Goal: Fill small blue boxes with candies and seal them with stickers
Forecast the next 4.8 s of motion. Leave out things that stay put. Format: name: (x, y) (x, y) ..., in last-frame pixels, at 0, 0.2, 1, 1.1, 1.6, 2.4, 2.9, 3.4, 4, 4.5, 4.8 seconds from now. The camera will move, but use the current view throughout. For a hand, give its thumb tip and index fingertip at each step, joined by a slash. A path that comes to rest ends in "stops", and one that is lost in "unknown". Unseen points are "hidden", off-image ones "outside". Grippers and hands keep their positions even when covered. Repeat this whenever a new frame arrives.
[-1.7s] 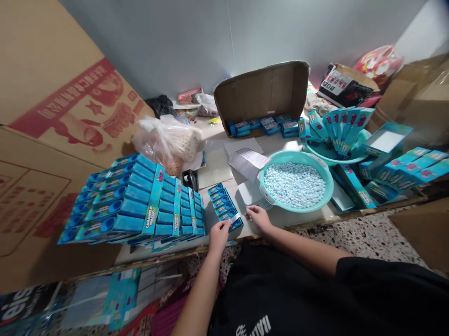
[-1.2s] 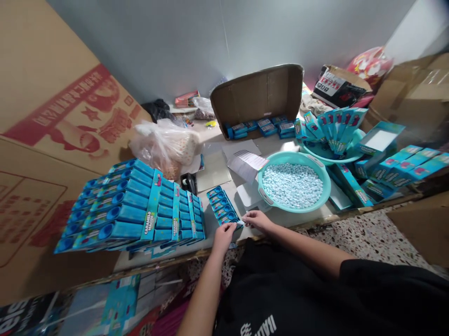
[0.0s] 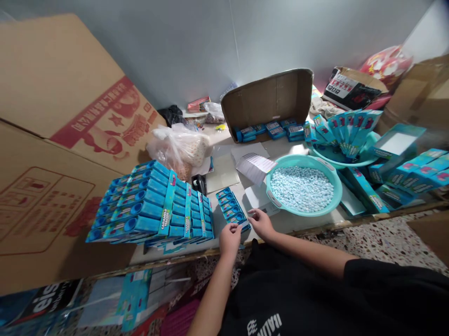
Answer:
holographic sticker sheet: (222, 152) (222, 152) (222, 152) (222, 152) (222, 152) (222, 152) (220, 149) (222, 148) (210, 131) (251, 207) (242, 216)
left hand: (240, 223)/(238, 226) (239, 223)/(237, 226) (235, 223)/(234, 229) (235, 223)/(233, 231) (226, 224)/(222, 235) (230, 154)/(227, 156) (223, 145)/(220, 144) (220, 142)/(218, 141) (200, 134)/(198, 129) (237, 179)/(239, 173) (231, 189)/(231, 175)
right hand: (249, 218)/(247, 214) (249, 218)/(247, 214) (243, 221)/(244, 223) (244, 219)/(245, 221) (291, 186)/(286, 183) (256, 183)/(253, 177) (252, 177)/(254, 178) (253, 176)/(254, 178) (261, 176)/(257, 163) (273, 185)/(266, 170) (254, 199)/(256, 208)

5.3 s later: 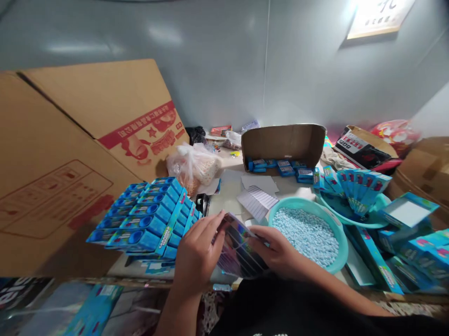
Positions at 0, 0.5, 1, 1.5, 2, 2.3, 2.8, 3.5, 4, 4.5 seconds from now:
holographic sticker sheet: (237, 247) (242, 242) (247, 239) (247, 243) (248, 242) (251, 240) (247, 248) (250, 249) (275, 229) (300, 225)
holographic sticker strip: hidden hidden hidden hidden hidden hidden hidden (246, 232) (234, 239) (231, 248)
left hand: (222, 229)/(228, 212) (228, 232)/(233, 209) (232, 231)/(234, 214) (233, 227)/(236, 213) (236, 228)/(238, 212) (237, 228)/(240, 215) (235, 229)/(237, 227) (240, 245)/(244, 245) (229, 237)/(222, 237) (229, 245)/(223, 247)
right hand: (248, 239)/(246, 248) (253, 235)/(246, 236) (256, 235)/(251, 241) (256, 236)/(251, 242) (257, 233)/(250, 236) (258, 233)/(252, 239) (255, 238)/(246, 240) (253, 230)/(251, 231) (302, 219)/(299, 217) (276, 241)/(276, 227)

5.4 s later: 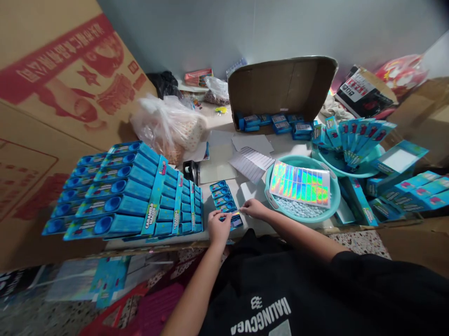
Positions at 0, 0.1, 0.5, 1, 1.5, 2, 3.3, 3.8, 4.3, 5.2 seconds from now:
holographic sticker sheet: (300, 184) (300, 184) (300, 184) (300, 184) (300, 184) (300, 184) (294, 183) (296, 184) (297, 184) (312, 178)
left hand: (227, 211)/(224, 213) (227, 211)/(224, 213) (226, 210)/(222, 212) (226, 211)/(222, 212) (225, 210)/(221, 211) (226, 214)/(214, 204) (235, 209)/(232, 199) (229, 208)/(226, 202) (232, 213)/(231, 206) (270, 199)/(279, 191)
right hand: (239, 210)/(243, 213) (238, 210)/(243, 213) (236, 210)/(237, 214) (238, 210)/(239, 213) (237, 209)/(237, 210) (232, 210)/(238, 219) (318, 176)/(316, 169) (319, 176)/(315, 169) (320, 175)/(314, 170) (331, 163)/(327, 162)

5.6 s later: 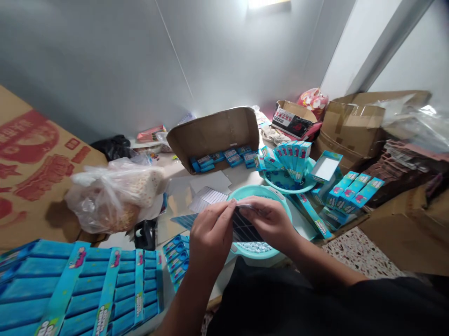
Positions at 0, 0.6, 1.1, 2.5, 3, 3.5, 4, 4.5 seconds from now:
holographic sticker sheet: (235, 225) (242, 235) (236, 226) (247, 226) (247, 226) (247, 226) (245, 224) (255, 225)
holographic sticker strip: hidden hidden (242, 223) (181, 268) (189, 264) (189, 271) (185, 268) (185, 268)
left hand: (228, 216)/(237, 201) (231, 226)/(239, 212) (238, 240)/(245, 241) (174, 268)/(175, 271) (181, 267)/(180, 275) (181, 268)/(172, 275) (175, 278)/(165, 297) (188, 287)/(181, 306)
right hand: (242, 212)/(231, 208) (243, 212)/(233, 209) (245, 208)/(237, 205) (187, 266)/(190, 268) (193, 258)/(198, 264) (194, 265)/(199, 271) (245, 210)/(244, 210) (263, 210)/(264, 208)

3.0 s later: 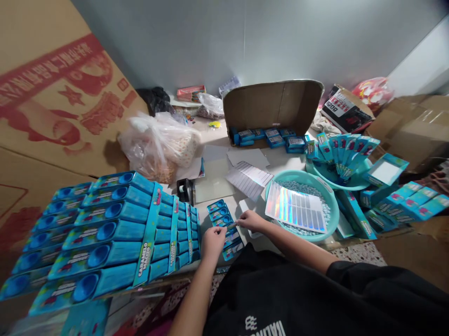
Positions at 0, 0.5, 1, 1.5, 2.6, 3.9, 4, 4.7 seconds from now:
holographic sticker sheet: (295, 207) (295, 207) (291, 204) (290, 208) (288, 211) (308, 205) (311, 208) (309, 200)
left hand: (225, 226)/(222, 232) (225, 228)/(216, 231) (225, 234)/(217, 247) (237, 244)/(232, 257) (266, 228)/(259, 237) (313, 203)/(329, 193) (314, 202)/(331, 194) (320, 207)/(334, 202)
right hand: (236, 222)/(241, 228) (234, 228)/(239, 233) (296, 192)/(293, 192) (304, 196)/(304, 195) (319, 211)/(316, 201) (339, 195)/(330, 187) (342, 195)/(333, 187) (361, 195)/(352, 188)

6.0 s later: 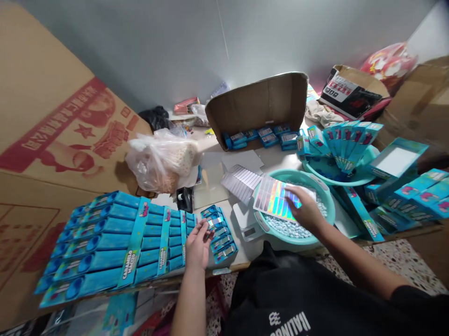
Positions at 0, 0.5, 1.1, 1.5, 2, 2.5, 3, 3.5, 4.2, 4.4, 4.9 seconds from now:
holographic sticker sheet: (282, 199) (283, 202) (283, 202) (283, 202) (283, 202) (283, 199) (274, 202) (286, 200) (289, 210) (292, 206) (287, 202)
holographic sticker strip: hidden hidden hidden hidden hidden hidden hidden hidden hidden (292, 213) (218, 219)
left hand: (209, 222)/(205, 221) (205, 225)/(206, 225) (210, 224)/(210, 222) (211, 226)/(209, 224) (209, 225)/(207, 226) (217, 242)/(218, 243) (249, 238)/(255, 234) (289, 209)/(301, 201) (293, 221)/(298, 214) (294, 228)/(301, 227) (212, 218)/(208, 219)
right hand: (286, 200)/(282, 191) (213, 220)/(219, 223) (221, 218)/(224, 223) (221, 222)/(225, 223) unknown

